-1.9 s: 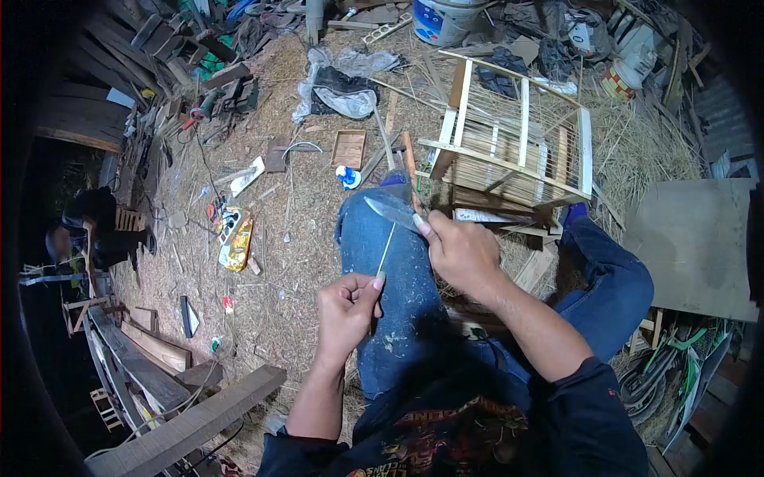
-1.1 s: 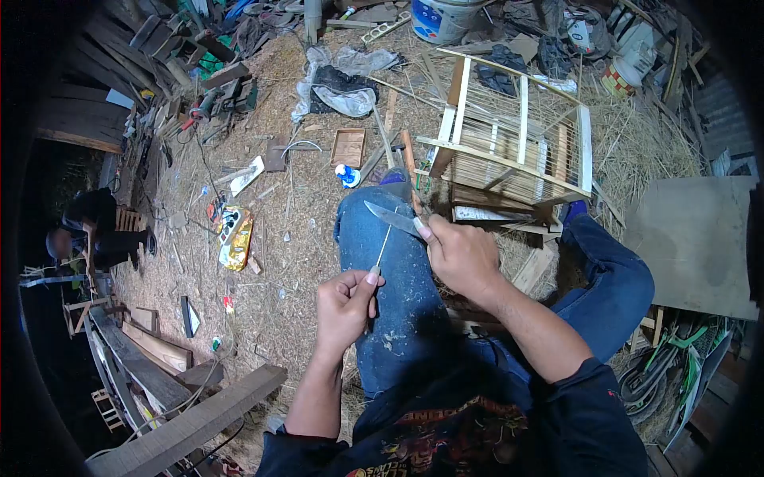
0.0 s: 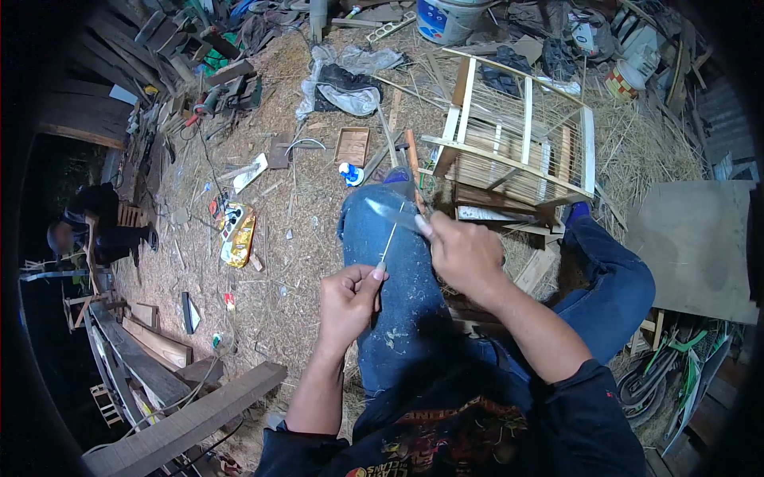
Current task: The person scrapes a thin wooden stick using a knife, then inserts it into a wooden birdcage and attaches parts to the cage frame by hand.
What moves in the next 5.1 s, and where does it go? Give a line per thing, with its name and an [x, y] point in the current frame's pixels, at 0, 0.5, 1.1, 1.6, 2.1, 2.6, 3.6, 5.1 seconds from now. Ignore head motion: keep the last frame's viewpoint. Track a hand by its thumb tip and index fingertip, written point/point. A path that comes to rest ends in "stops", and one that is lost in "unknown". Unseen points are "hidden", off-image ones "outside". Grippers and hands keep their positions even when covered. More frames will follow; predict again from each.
knife with dark handle: [409, 221] [401, 231] [409, 217] [411, 215] [405, 233] [412, 225] [395, 252] [396, 251]
right hand: [431, 230]/[439, 235] [421, 241]/[429, 244] [429, 228]/[435, 234] [432, 225]/[440, 230] [425, 243]/[431, 248] [431, 238]/[438, 244] [418, 260]/[425, 262] [419, 259]/[427, 264]

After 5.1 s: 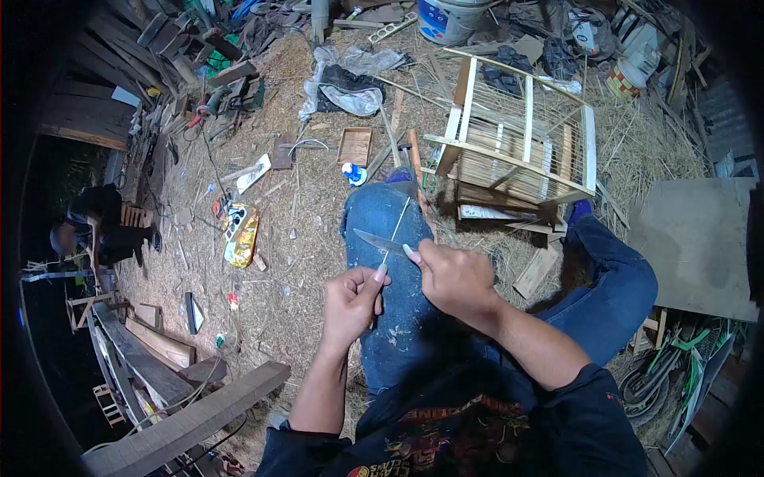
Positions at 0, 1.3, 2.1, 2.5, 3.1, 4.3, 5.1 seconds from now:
thin wooden stick: [384, 260] [385, 259] [387, 259] [387, 256] [386, 259] [433, 292] [526, 266]
knife with dark handle: [399, 248] [397, 236] [395, 240] [391, 250] [394, 243] [475, 209] [573, 211]
left hand: [381, 269]/[387, 283] [384, 269]/[390, 279] [384, 267]/[390, 278] [385, 267]/[391, 278] [384, 265]/[392, 277] [440, 251]/[439, 255] [533, 259]/[528, 260]
right hand: [421, 256]/[429, 261] [421, 244]/[428, 248] [418, 251]/[426, 254] [415, 257]/[424, 261] [418, 257]/[420, 259] [458, 228]/[461, 240] [554, 219]/[551, 224]

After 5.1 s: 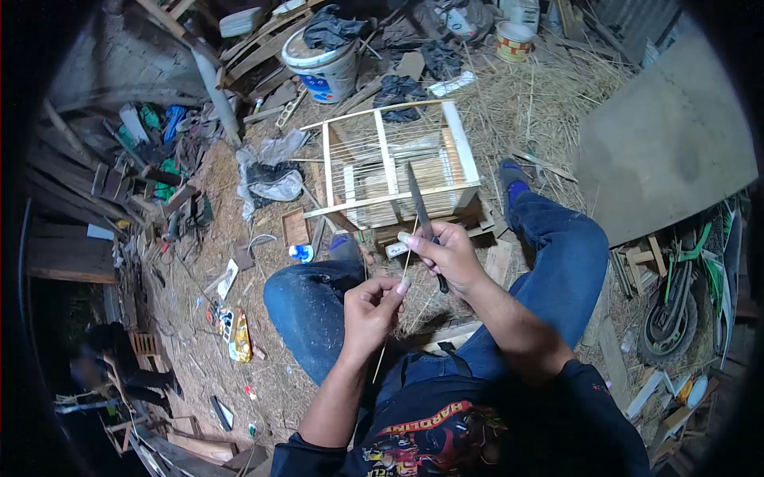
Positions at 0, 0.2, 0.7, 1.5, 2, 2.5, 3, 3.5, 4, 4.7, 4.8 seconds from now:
thin wooden stick: [399, 292] [407, 288] [403, 287] [402, 300] [387, 296] [370, 311] [316, 322] stops
knife with dark handle: [426, 223] [448, 207] [451, 210] [421, 226] [433, 228] [401, 248] [333, 274] [312, 297] stops
left hand: [404, 284]/[407, 284] [414, 283]/[415, 285] [408, 285]/[405, 287] [408, 272]/[410, 281] [387, 265]/[400, 274] [371, 329]/[374, 329] [319, 344]/[329, 347] [310, 336]/[321, 340] stops
right hand: [406, 241]/[409, 246] [428, 217]/[430, 224] [423, 231]/[428, 233] [412, 235]/[422, 241] [413, 244]/[416, 248] [370, 247]/[378, 253] [302, 266]/[313, 274] [320, 299]/[338, 298] [326, 303]/[341, 304] stops

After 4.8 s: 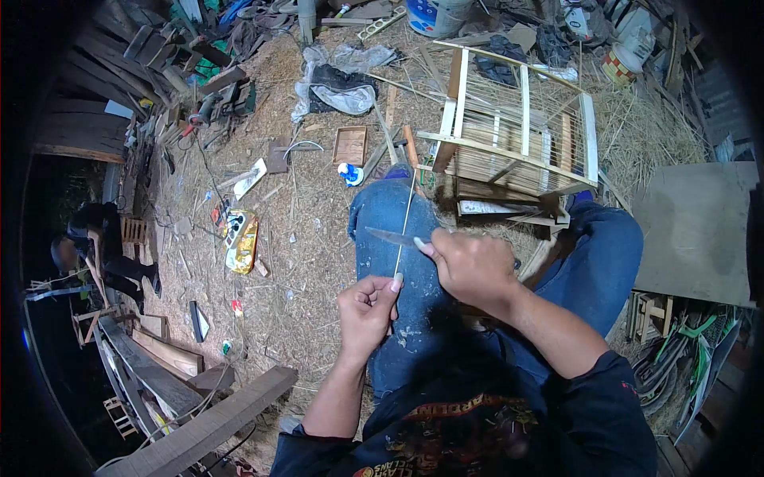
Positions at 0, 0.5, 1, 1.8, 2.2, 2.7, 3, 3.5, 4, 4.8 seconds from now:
thin wooden stick: [399, 259] [400, 257] [399, 255] [400, 254] [400, 252] [399, 250] [401, 247] [403, 243] [409, 217] [407, 220]
knife with dark handle: [409, 242] [408, 243] [410, 245] [412, 248] [404, 265] [403, 259] [406, 260] [410, 256] [418, 224] [411, 239]
left hand: [395, 280]/[400, 286] [395, 278]/[401, 285] [394, 278]/[400, 285] [393, 277]/[400, 283] [395, 275]/[401, 281] [386, 296]/[388, 299] [389, 297]/[389, 299] [389, 296]/[389, 295] [390, 280]/[386, 278] [384, 283]/[384, 282]
right hand: [431, 249]/[445, 254] [431, 253]/[445, 255] [431, 251]/[447, 257] [432, 256]/[449, 262] [431, 264]/[447, 269] [427, 263]/[441, 266] [428, 266]/[445, 272] [437, 264]/[449, 269] [435, 229]/[448, 233] [434, 246]/[448, 253]

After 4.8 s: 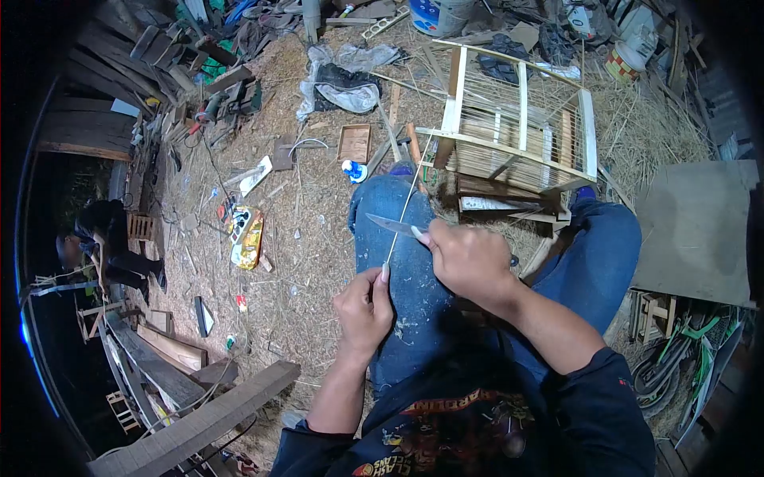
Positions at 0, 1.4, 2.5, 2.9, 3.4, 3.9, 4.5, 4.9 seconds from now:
thin wooden stick: [405, 212] [407, 208] [411, 202] [398, 244] [387, 246] [383, 268] [389, 269] [389, 267]
knife with dark handle: [408, 230] [400, 253] [407, 248] [406, 265] [459, 211] [429, 227] [402, 261] [400, 258]
left hand: [382, 274]/[381, 273] [385, 271]/[387, 270] [382, 271]/[376, 269] [392, 232]/[420, 216] [378, 249]/[385, 232] [375, 271]/[371, 274] [388, 270]/[392, 277] [383, 267]/[393, 276]
right hand: [431, 238]/[444, 244] [422, 260]/[437, 264] [427, 252]/[441, 253] [425, 264]/[443, 262] [474, 218]/[484, 226] [449, 240]/[438, 219] [427, 275]/[406, 256] [428, 271]/[406, 257]

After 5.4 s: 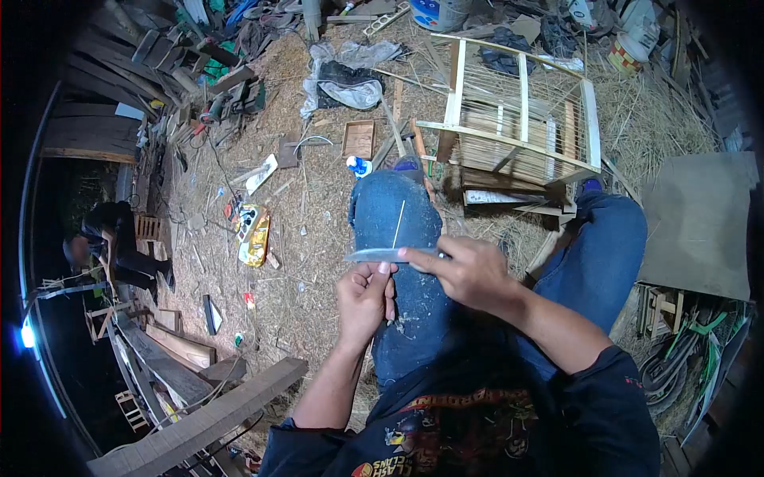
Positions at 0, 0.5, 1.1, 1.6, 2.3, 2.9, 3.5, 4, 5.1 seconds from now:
knife with dark handle: [399, 255] [403, 252] [406, 248] [409, 233] [411, 223] [407, 240] [428, 198] [414, 222] [408, 215]
right hand: [433, 265]/[406, 255] [428, 259]/[411, 245] [441, 255]/[410, 246] [439, 248]/[414, 236] [437, 239]/[418, 226] [442, 244]/[411, 234] [450, 217]/[431, 200] [439, 235]/[415, 221] [437, 230]/[413, 215]

